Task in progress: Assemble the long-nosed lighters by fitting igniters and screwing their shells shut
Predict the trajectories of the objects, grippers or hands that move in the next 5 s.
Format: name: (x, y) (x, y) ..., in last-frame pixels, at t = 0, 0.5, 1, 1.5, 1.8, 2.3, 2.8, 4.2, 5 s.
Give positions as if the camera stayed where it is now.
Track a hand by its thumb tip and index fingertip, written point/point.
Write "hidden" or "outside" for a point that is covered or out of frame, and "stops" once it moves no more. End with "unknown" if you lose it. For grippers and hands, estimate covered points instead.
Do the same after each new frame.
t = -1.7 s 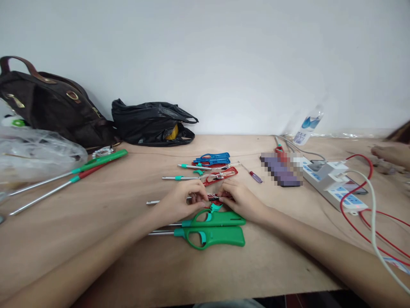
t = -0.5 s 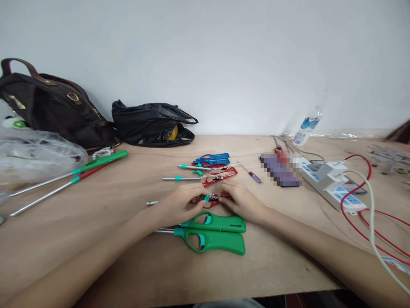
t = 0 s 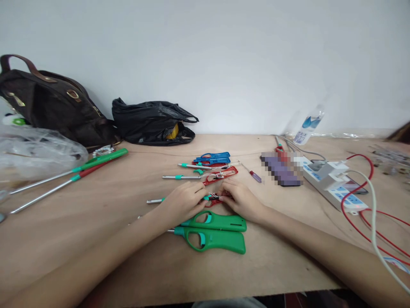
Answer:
teal lighter trigger: (207, 198) (209, 200) (208, 200) (198, 198) (198, 200) (199, 200) hidden hidden hidden
left hand: (205, 199)/(208, 198) (209, 200)/(211, 201) (205, 198)/(211, 201) (197, 197)/(209, 202) (197, 198)/(208, 205) stops
right hand: (222, 198)/(222, 199) (221, 197)/(221, 198) (221, 197)/(221, 199) (222, 201)/(221, 203) (218, 203)/(216, 203) (217, 205)/(211, 200) (217, 206)/(211, 201) (218, 204)/(215, 201) (218, 204)/(214, 200)

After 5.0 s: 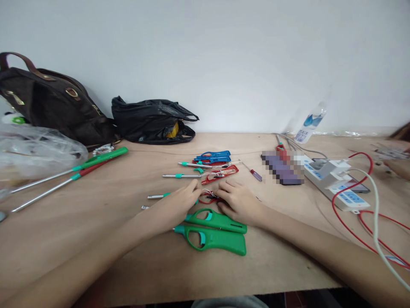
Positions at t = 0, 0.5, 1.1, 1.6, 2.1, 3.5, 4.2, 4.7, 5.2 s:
teal lighter trigger: hidden hidden hidden (196, 201) (204, 199) (209, 197) stops
left hand: (190, 202)/(204, 199) (183, 201)/(199, 202) (193, 202)/(203, 202) (192, 202)/(205, 199) (200, 196)/(210, 202) (205, 194)/(211, 196) (206, 194)/(206, 200) (208, 199)/(206, 202) (210, 200)/(209, 203)
right hand: (219, 203)/(214, 199) (219, 203)/(214, 200) (219, 202)/(213, 198) (217, 198)/(216, 201) (220, 195)/(221, 200) stops

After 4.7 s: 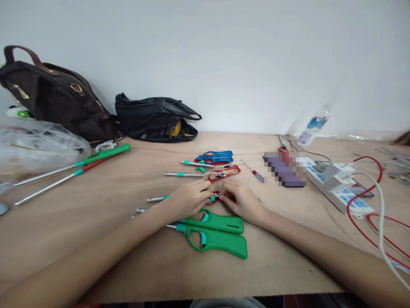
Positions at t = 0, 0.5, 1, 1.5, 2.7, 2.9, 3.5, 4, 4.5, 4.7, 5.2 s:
left hand: (209, 198)/(207, 202) (212, 199)/(210, 202) (205, 193)/(214, 198) (207, 190)/(213, 195) (202, 191)/(202, 196) (202, 191)/(202, 196) (202, 191)/(203, 194) (204, 192)/(207, 195) (212, 195)/(206, 198) (213, 196)/(207, 198) (209, 196)/(207, 199)

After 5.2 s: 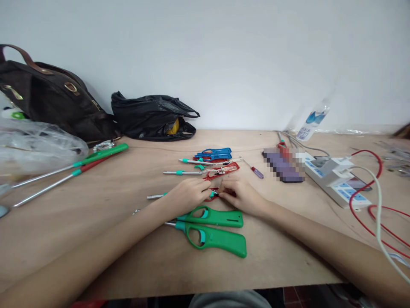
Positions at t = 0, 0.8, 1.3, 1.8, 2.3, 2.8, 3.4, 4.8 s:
left hand: (208, 194)/(206, 197) (196, 185)/(205, 189) (201, 190)/(205, 193) (200, 190)/(202, 196) (201, 190)/(201, 194) (188, 185)/(196, 191) (190, 191)/(190, 199) (191, 196)/(197, 195)
right hand: (221, 193)/(222, 198) (220, 193)/(213, 193) (216, 198)/(212, 197) (215, 197)/(214, 198) (215, 196)/(213, 197) (217, 194)/(213, 196) (227, 179)/(220, 181) (224, 180)/(222, 171)

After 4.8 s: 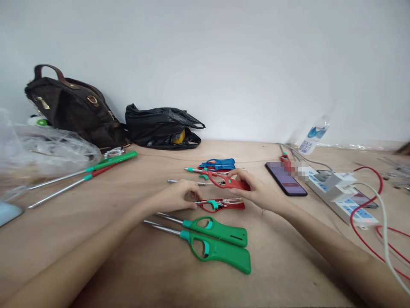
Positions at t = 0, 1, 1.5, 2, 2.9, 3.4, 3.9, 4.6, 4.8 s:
red lighter shell half: (229, 182) (221, 202) (220, 202) (219, 202) (221, 199) (216, 202) (216, 201) (217, 205) (220, 199)
left hand: (197, 205)/(202, 204) (202, 204)/(205, 203) (203, 204)/(204, 204) (203, 204)/(203, 204) (202, 200)/(207, 201) (209, 201)/(216, 204) (209, 201)/(214, 204) (213, 201)/(218, 210) (210, 200)/(213, 193)
right hand: (230, 190)/(227, 181) (224, 209)/(218, 198) (225, 209)/(218, 199) (224, 205)/(223, 201) (228, 205)/(228, 203) (219, 207)/(220, 204) (223, 203)/(223, 204) (224, 207)/(220, 205) (228, 201)/(225, 201)

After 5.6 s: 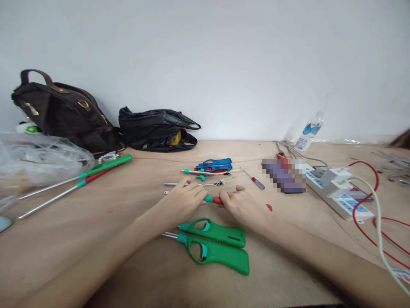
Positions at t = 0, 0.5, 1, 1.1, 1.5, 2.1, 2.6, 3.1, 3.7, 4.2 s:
red long-nosed lighter: (217, 200) (217, 206) (208, 183) (208, 187) (205, 201) (205, 201) (207, 206) stops
red lighter shell half: (218, 200) (218, 206) (216, 183) (215, 187) (217, 200) (216, 201) (220, 204) stops
left hand: (209, 200)/(202, 202) (209, 205)/(206, 212) (191, 182)/(191, 185) (199, 191)/(203, 184) (211, 204)/(215, 203) (210, 202)/(213, 205) (214, 209)/(215, 211) stops
right hand: (227, 199)/(226, 205) (227, 203)/(224, 210) (230, 191)/(233, 187) (228, 192)/(231, 190) (228, 197)/(227, 192) (259, 203)/(262, 209) (233, 191)/(238, 196) (224, 197)/(228, 202) stops

